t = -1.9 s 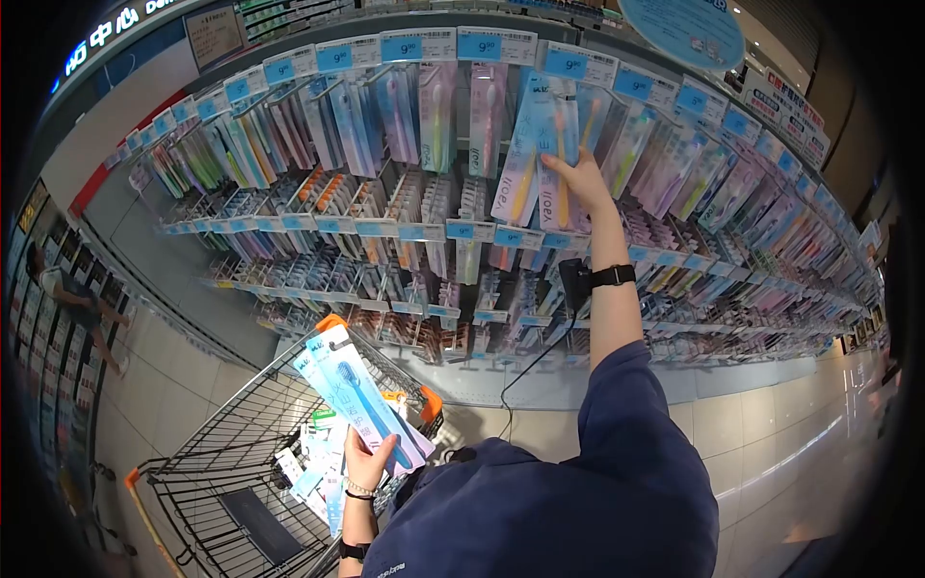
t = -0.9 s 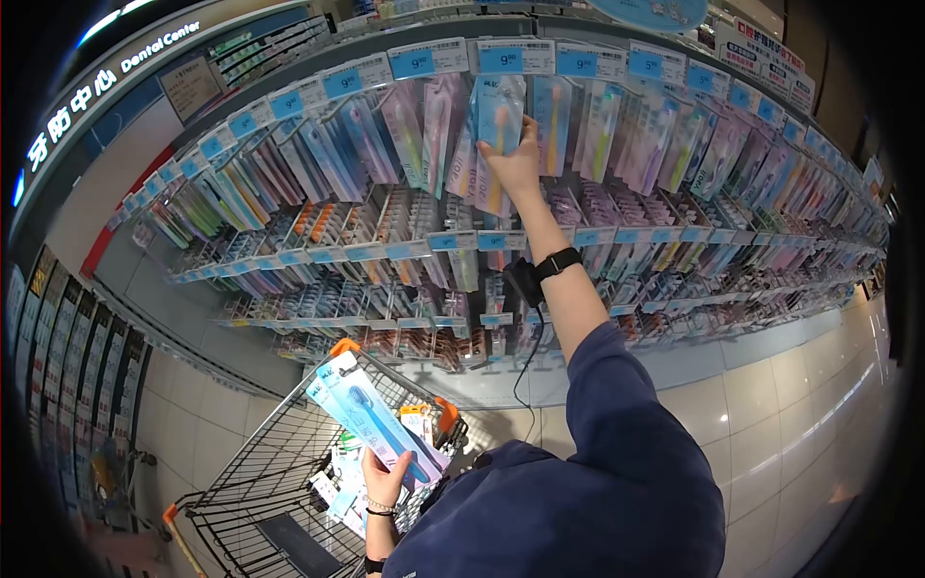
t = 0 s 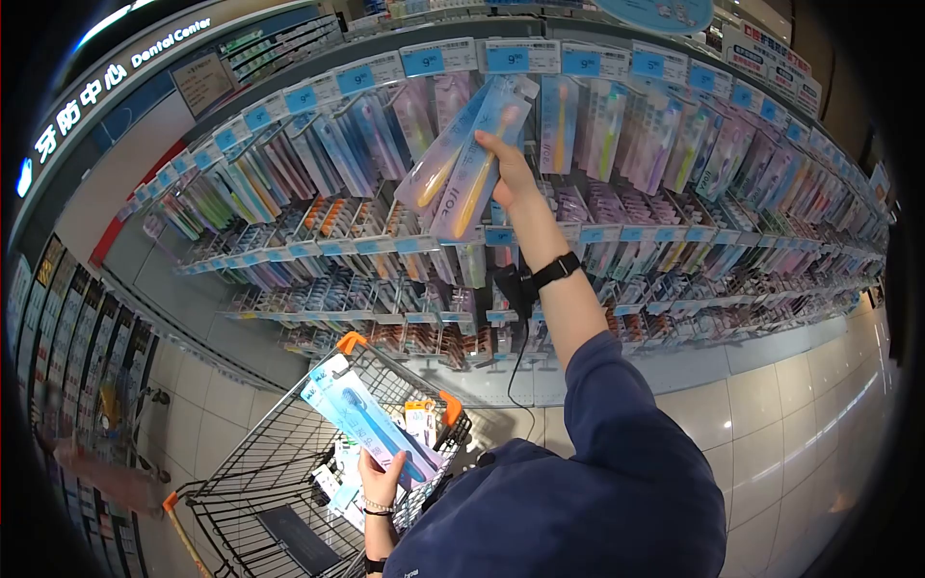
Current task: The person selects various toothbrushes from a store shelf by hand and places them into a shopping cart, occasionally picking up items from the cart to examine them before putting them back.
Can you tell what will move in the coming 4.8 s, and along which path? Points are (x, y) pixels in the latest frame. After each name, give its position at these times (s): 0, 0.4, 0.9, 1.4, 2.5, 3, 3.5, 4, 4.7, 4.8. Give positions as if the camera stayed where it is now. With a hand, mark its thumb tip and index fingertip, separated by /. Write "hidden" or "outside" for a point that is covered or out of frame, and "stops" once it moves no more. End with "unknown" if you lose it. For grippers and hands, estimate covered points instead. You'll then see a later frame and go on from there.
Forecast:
bunch of blue toothbrush packs: (369, 422) (327, 439) (327, 421) (538, 245) (579, 148) (624, 171) (583, 161) (564, 134) stops
bunch of yellow toothbrushes in blue-pink packs: (468, 159) (452, 193) hidden hidden hidden hidden hidden hidden hidden hidden
single blue toothbrush pack: hidden hidden hidden hidden (543, 149) (552, 145) (552, 171) (552, 196) (533, 197) (533, 198)
left hand: (402, 453)/(383, 437) (359, 462)/(339, 450) (366, 450)/(342, 435) (487, 388)/(459, 344) (488, 255)/(468, 217) (546, 172)/(540, 168) (539, 241)/(520, 204) (433, 407)/(426, 383) stops
right hand: (476, 138)/(476, 124) (443, 211)/(452, 186) (365, 393)/(366, 343) (518, 272)/(533, 236) (578, 157)/(579, 139) (611, 176)/(609, 165) (579, 148)/(575, 149) (592, 156)/(610, 143) (563, 206)/(553, 194) (560, 206)/(551, 199)

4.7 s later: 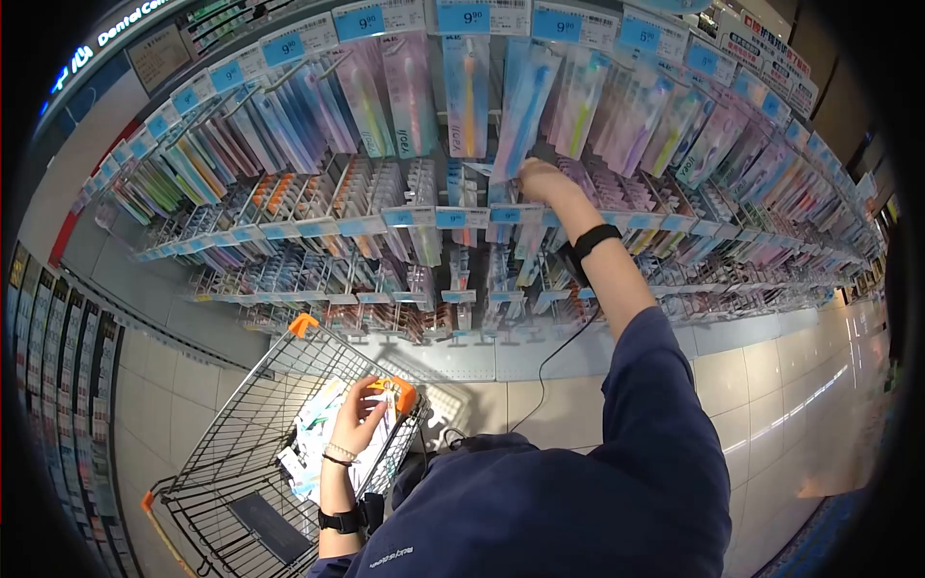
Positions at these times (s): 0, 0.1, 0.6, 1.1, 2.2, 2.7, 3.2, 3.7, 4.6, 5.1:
shopping cart with orange corners: (282, 448) (282, 448) (282, 448) (282, 448) (277, 480) (287, 486) (289, 492) (312, 470) (376, 442) (386, 434)
single blue toothbrush pack: (494, 173) (494, 174) (445, 177) (402, 268) hidden hidden hidden hidden hidden hidden
left hand: (384, 407)/(375, 380) (383, 409)/(374, 382) (388, 411)/(378, 382) (371, 422)/(360, 394) (364, 526)/(339, 501) (363, 508)/(354, 503) (358, 502)/(362, 510) (385, 499)/(377, 504) (420, 478)/(411, 487) (434, 475)/(426, 482)
right hand: (527, 183)/(517, 169) (524, 184)/(515, 175) (480, 184)/(459, 177) (419, 286)/(401, 255) (529, 334)/(525, 326) (635, 535)/(637, 535) (555, 387)/(562, 358) (527, 249)/(556, 224) (510, 222)/(522, 209) (498, 239)/(516, 216)

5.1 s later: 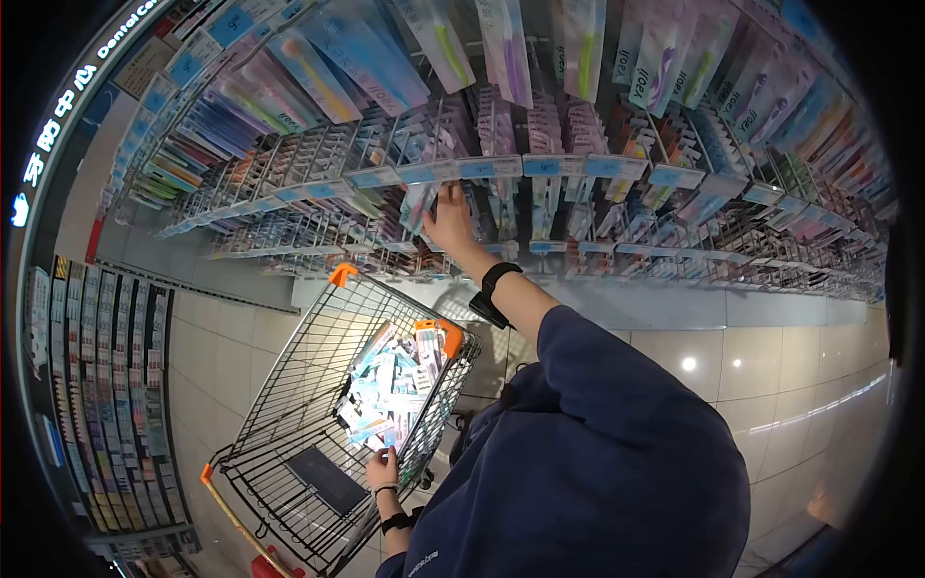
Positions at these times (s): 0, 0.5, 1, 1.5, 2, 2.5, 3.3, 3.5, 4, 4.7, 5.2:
shopping cart with orange corners: (341, 412) (340, 413) (344, 415) (346, 413) (340, 422) (340, 422) (340, 422) (340, 422) (340, 422) (338, 435) (337, 440)
bunch of pink and teal toothbrush packs: hidden (454, 160) (447, 164) (452, 165) (425, 311) (417, 346) (411, 365) (412, 370) (360, 399) hidden hidden
pink and teal toothbrush pack: hidden hidden hidden hidden (504, 178) (504, 178) (463, 194) (469, 219) (405, 379) hidden hidden
left hand: (392, 448)/(389, 453) (393, 448)/(390, 453) (393, 447)/(391, 452) (394, 446)/(393, 452) (414, 391)/(383, 369) (439, 375)/(430, 368) (432, 392)/(425, 385) (431, 393)/(424, 387) (392, 414)/(384, 410) (423, 449)/(413, 434) (419, 453)/(417, 439)
right hand: (428, 211)/(447, 180) (435, 183)/(447, 167) (427, 195)/(448, 168) (444, 192)/(465, 168) (422, 307)/(419, 289) (489, 205)/(509, 178) (463, 190)/(476, 174) (466, 197)/(476, 190) (385, 356)/(388, 334) (391, 398)/(401, 400) (604, 472)/(608, 462)

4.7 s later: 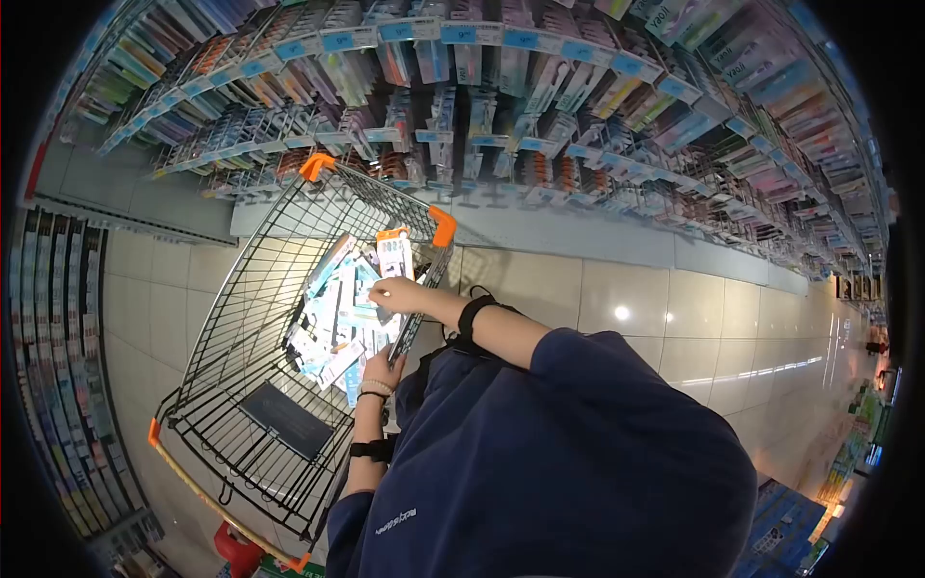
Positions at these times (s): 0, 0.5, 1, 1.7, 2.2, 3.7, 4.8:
shopping cart with orange corners: (306, 347) (306, 354) (306, 352) (317, 308) (375, 304) (377, 315) (368, 300)
pastel blue toothbrush packs: hidden hidden hidden hidden hidden (508, 207) (500, 224)
left hand: (404, 357)/(391, 342) (401, 361)/(396, 346) (403, 356)/(395, 352) (387, 372)/(383, 365) (370, 368)/(367, 374) (361, 385)/(363, 391) (363, 376)/(365, 376)
right hand: (370, 295)/(379, 299) (588, 378)/(588, 369) (580, 417)/(583, 413) (534, 279)/(532, 270) (527, 171)/(526, 164) (519, 184)/(519, 182) (521, 201)/(519, 196)

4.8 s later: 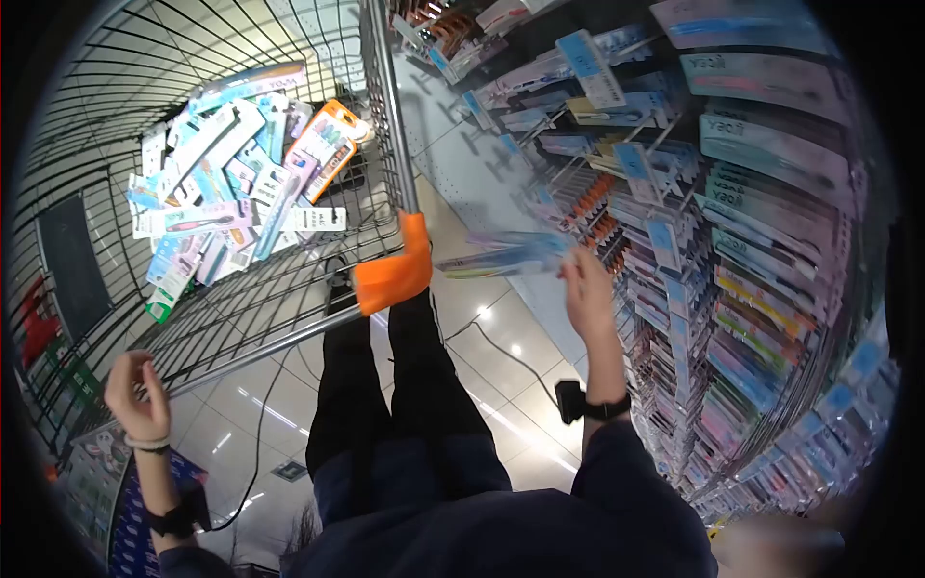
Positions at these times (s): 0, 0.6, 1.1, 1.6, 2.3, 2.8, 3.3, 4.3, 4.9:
shopping cart with orange corners: (217, 217) (65, 300) (74, 318) (107, 299) (188, 343) (339, 476) (365, 476) stops
pastel blue toothbrush packs: (509, 256) (145, 291) hidden hidden hidden hidden hidden hidden hidden
bunch of green and pink toothbrushes in clear packs: hidden hidden hidden hidden hidden hidden hidden (757, 304) (656, 548)
left hand: (142, 364)/(145, 361) (149, 382)/(148, 381) (183, 418)/(175, 391) (205, 407)/(204, 391) (304, 448)/(294, 435) (444, 489)/(440, 481) (535, 509)/(537, 500) (540, 504)/(541, 494) (623, 530)/(658, 526)
right hand: (567, 266)/(568, 254) (363, 454)/(369, 366) (481, 518)/(501, 484) (560, 511)/(583, 483) (666, 440)/(699, 413) (767, 329)/(769, 308) (774, 327)/(774, 305) (764, 305)/(764, 286) outside/(672, 573)

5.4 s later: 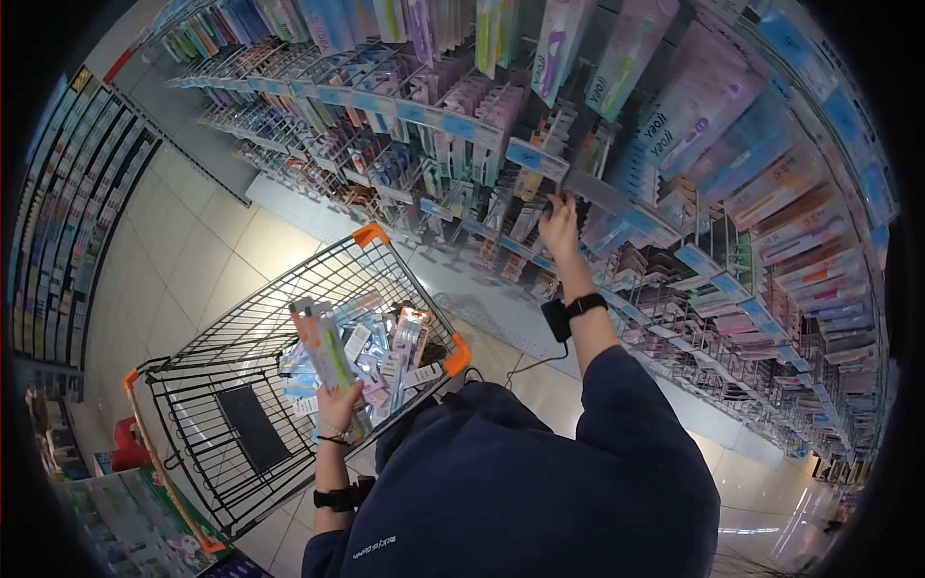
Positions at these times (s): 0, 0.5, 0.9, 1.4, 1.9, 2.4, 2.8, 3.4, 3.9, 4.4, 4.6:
bunch of green and pink toothbrushes in clear packs: (330, 361) (323, 378) (335, 369) (332, 371) (329, 366) (319, 388) hidden hidden hidden hidden hidden
yellow toothbrush in clear pack: (529, 182) (540, 184) (525, 236) (385, 350) (360, 373) (333, 384) hidden hidden hidden hidden hidden
bunch of light blue Yaoji toothbrush packs: (614, 231) (614, 231) (614, 231) (614, 231) (614, 231) (614, 231) (616, 198) (591, 245) (508, 334) (398, 365) (375, 389)
left hand: (358, 384)/(352, 380) (346, 396)/(337, 395) (355, 389)/(345, 382) (358, 388)/(352, 378) (362, 383)/(357, 370) (332, 386)/(329, 388) (346, 385)/(328, 380) (369, 371)/(356, 360) (503, 393)/(494, 350) (397, 399)/(390, 382) (368, 421)/(358, 404)
right hand: (547, 208)/(554, 192) (564, 187)/(564, 191) (538, 272)/(526, 239) (416, 358)/(390, 334) (443, 341)/(439, 307) (613, 231)/(652, 217) (603, 212)/(610, 201) (603, 248)/(615, 230) (526, 338)/(517, 310) (418, 343)/(406, 335) (396, 369)/(386, 360)

